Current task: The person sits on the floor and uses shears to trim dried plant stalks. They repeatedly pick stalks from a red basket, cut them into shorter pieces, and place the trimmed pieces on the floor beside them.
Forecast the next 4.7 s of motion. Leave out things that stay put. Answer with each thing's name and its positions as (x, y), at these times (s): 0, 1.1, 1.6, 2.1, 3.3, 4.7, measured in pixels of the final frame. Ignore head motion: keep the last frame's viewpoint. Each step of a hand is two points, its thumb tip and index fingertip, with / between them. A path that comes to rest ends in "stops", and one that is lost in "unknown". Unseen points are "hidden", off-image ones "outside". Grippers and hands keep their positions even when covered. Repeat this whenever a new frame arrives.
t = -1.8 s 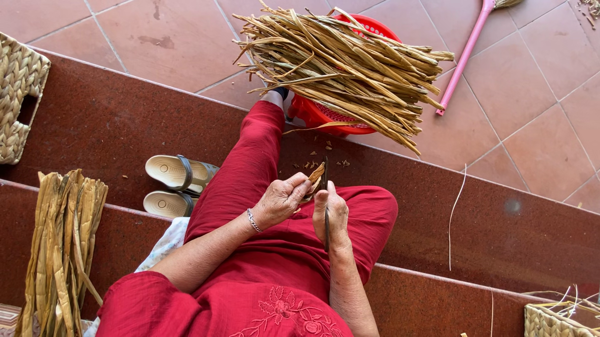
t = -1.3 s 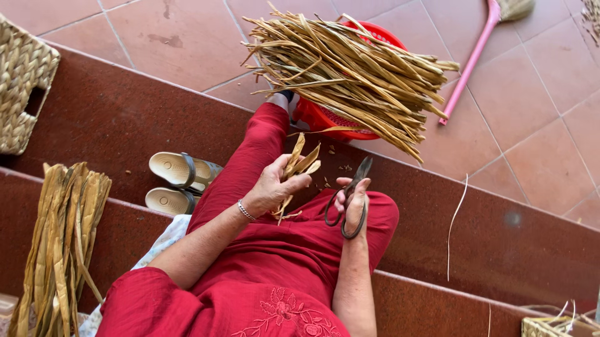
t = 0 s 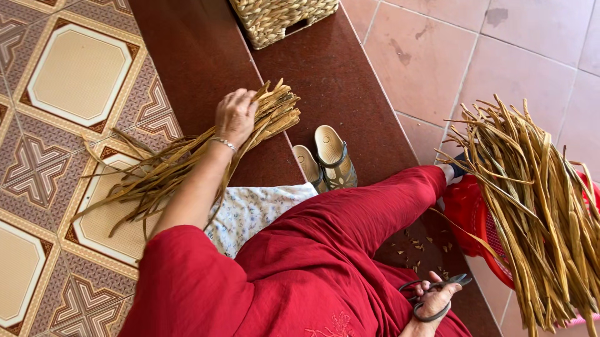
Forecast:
dark metal shears: (434, 293) (413, 272) (406, 273) (411, 271) (453, 299) (418, 280)
small bunch of dried stalks: hidden hidden hidden (469, 233) (433, 255) (420, 257)
left hand: (257, 99)/(256, 93) (305, 104)/(285, 53) (450, 232)/(461, 226) (470, 241)/(479, 240) (436, 270)/(433, 267) (404, 256)/(425, 246)
right hand: (464, 286)/(431, 274) (431, 264)/(408, 255) (419, 263)/(405, 254) (423, 262)/(409, 252) (475, 293)/(470, 276) (419, 256)/(428, 251)

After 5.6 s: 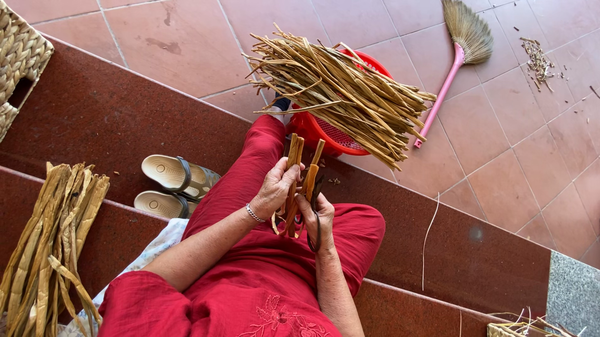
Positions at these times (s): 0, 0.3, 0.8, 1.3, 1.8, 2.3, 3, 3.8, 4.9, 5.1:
dark metal shears: (313, 210) (312, 209) (311, 207) (325, 209) (324, 209) (333, 205) (325, 213) (346, 204) (322, 215) (323, 215)
small bunch of dried stalks: (295, 187) (294, 187) (290, 193) (289, 192) (291, 193) (292, 197) (292, 197) (295, 202) (292, 197) (289, 195)
left hand: (297, 169)/(303, 169) (299, 169)/(301, 167) (304, 180)/(304, 176) (306, 184)/(305, 180) (307, 186)/(306, 184) (307, 186)/(310, 183) (306, 188)/(305, 179) (311, 200)/(314, 195) (303, 183)/(303, 180) (303, 183)/(297, 167)
right hand: (299, 197)/(298, 187) (298, 197)/(296, 190) (297, 197)/(299, 185) (320, 195)/(310, 193) (324, 196)/(311, 197) (338, 193)/(318, 193) (321, 197)/(308, 199) (328, 195)/(334, 185) (314, 199)/(305, 199) (318, 198)/(308, 198)

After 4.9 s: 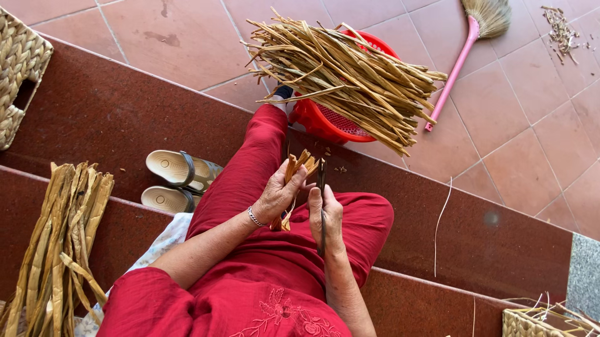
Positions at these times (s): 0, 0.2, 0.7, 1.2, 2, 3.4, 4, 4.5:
dark metal shears: (322, 206) (324, 206) (321, 207) (320, 205) (335, 197) (322, 205) (334, 196) (342, 193)
left hand: (303, 174)/(303, 170) (302, 174)/(296, 158) (303, 177)/(306, 172) (303, 179)/(306, 175) (316, 190)/(324, 168) (307, 178)/(307, 175) (308, 175)/(304, 169) (315, 185)/(316, 169)
right hand: (313, 190)/(305, 190) (318, 189)/(309, 189) (316, 187)/(307, 185) (322, 192)/(307, 192) (317, 182)/(322, 176) (321, 189)/(309, 192) (312, 186)/(316, 182) (329, 182)/(328, 175)

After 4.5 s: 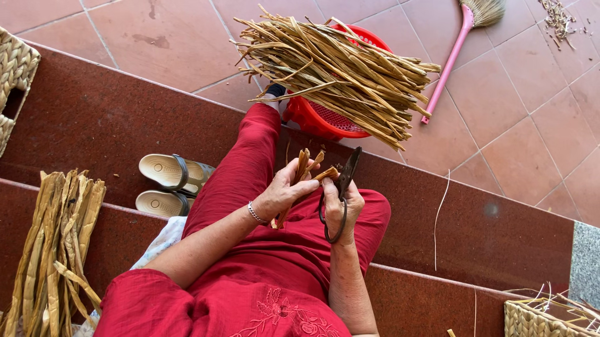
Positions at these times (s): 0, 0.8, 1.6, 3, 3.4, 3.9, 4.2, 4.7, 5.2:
dark metal shears: (342, 191) (325, 202) (327, 199) (345, 183) (346, 187) (341, 191) (336, 190) (322, 198) (319, 202)
small bunch of dried stalks: (296, 187) (292, 184) (293, 184) outside (41, 305) (68, 280) hidden hidden hidden
left hand: (315, 184)/(316, 167) (311, 173)/(311, 166) (311, 178)/(315, 171) (93, 213)/(95, 207) (50, 206)/(45, 205) (105, 189)/(70, 186) (104, 200)/(46, 186) (184, 145)/(181, 132) (323, 105)/(331, 88)
right hand: (328, 180)/(328, 174) (319, 183)/(311, 182) (330, 188)/(312, 194) (357, 160)/(334, 172) (357, 165)/(336, 176) (349, 168)/(330, 181) (344, 169)/(326, 181) (318, 185)/(314, 188) (314, 187)/(310, 189)

